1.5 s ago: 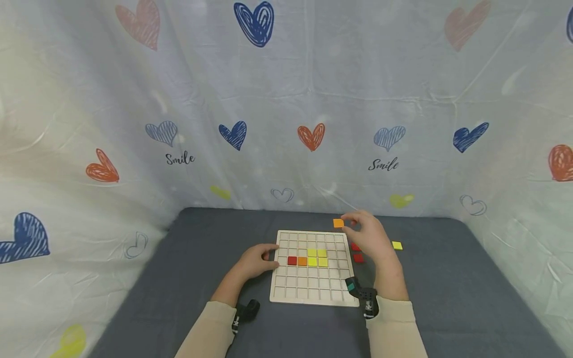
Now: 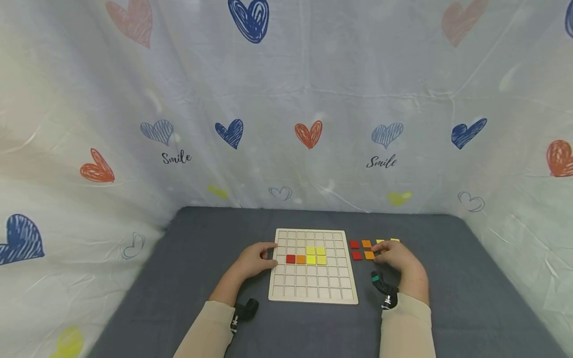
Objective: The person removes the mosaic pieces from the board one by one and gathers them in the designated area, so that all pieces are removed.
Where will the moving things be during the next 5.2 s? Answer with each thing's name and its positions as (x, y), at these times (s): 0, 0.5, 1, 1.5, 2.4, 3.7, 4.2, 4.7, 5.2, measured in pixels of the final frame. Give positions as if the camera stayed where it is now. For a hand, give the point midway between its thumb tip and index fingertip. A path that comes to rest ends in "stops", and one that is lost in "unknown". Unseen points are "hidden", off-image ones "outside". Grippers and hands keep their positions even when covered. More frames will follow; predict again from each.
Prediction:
yellow square tile: (311, 251) (311, 251) (311, 251) (311, 251) (310, 251) (332, 243) (365, 242) (380, 252) (382, 255)
right hand: (373, 256) (370, 247) (347, 235) (316, 244) (311, 251) (333, 244) (366, 244) (382, 255) (385, 257)

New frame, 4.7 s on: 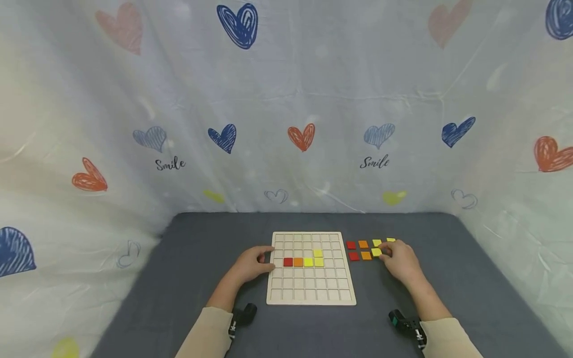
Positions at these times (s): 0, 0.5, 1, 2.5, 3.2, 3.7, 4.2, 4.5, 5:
pale yellow square tile: (318, 253) (318, 253) (318, 253) (317, 252) (323, 242) (352, 236) (389, 244) (394, 256) (394, 255)
right hand: (379, 255) (381, 257) (365, 242) (319, 253) (326, 244) (356, 238) (392, 246) (399, 256) (398, 255)

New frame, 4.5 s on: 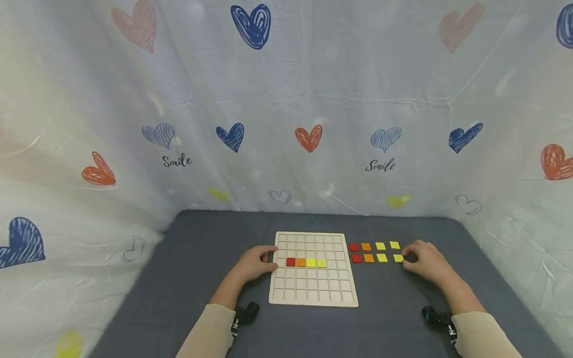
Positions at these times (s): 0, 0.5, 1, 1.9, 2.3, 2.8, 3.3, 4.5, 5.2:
red square tile: (291, 262) (291, 262) (291, 262) (291, 262) (291, 262) (291, 262) (291, 259) (340, 251) (361, 272)
right hand: (402, 260) (401, 259) (381, 249) (315, 253) (295, 258) (292, 264) (295, 261) (344, 255) (365, 274)

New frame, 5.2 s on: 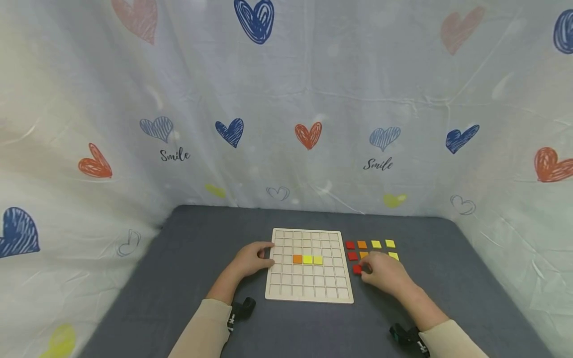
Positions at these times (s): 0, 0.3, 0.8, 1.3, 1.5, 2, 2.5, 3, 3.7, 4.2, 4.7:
orange square tile: (297, 259) (297, 259) (297, 259) (297, 259) (297, 259) (297, 259) (297, 259) (296, 258) (297, 253) (316, 251) (346, 248)
right hand: (361, 271) (359, 273) (358, 265) (346, 249) (334, 246) (306, 248) (296, 258) (297, 261) (298, 256) (316, 253) (348, 250)

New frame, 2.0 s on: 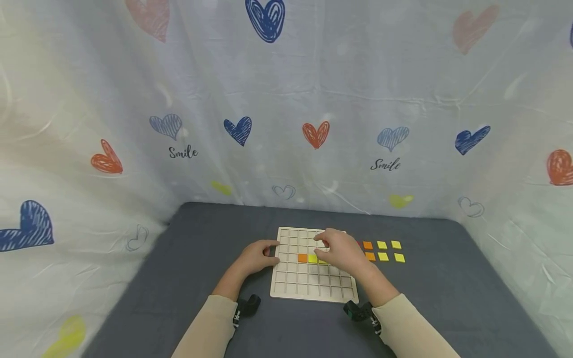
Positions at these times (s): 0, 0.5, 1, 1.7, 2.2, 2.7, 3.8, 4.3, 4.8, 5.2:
orange square tile: (303, 258) (303, 258) (302, 257) (303, 252) (322, 250) (352, 248) (373, 270) stops
right hand: (312, 247) (302, 257) (302, 260) (304, 255) (322, 252) (354, 250) (375, 272) (375, 268) (364, 250) (343, 245)

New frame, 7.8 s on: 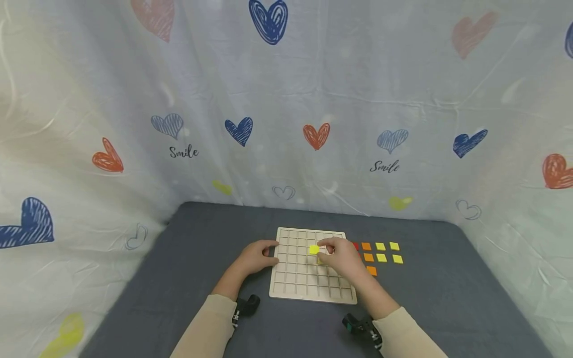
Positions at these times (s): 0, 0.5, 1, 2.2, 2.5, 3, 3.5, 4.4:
yellow square tile: (314, 250) (337, 244) (368, 248) (385, 270) stops
right hand: (315, 251) (338, 246) (370, 251) (387, 272) (387, 264) (368, 249) (340, 245) (321, 261)

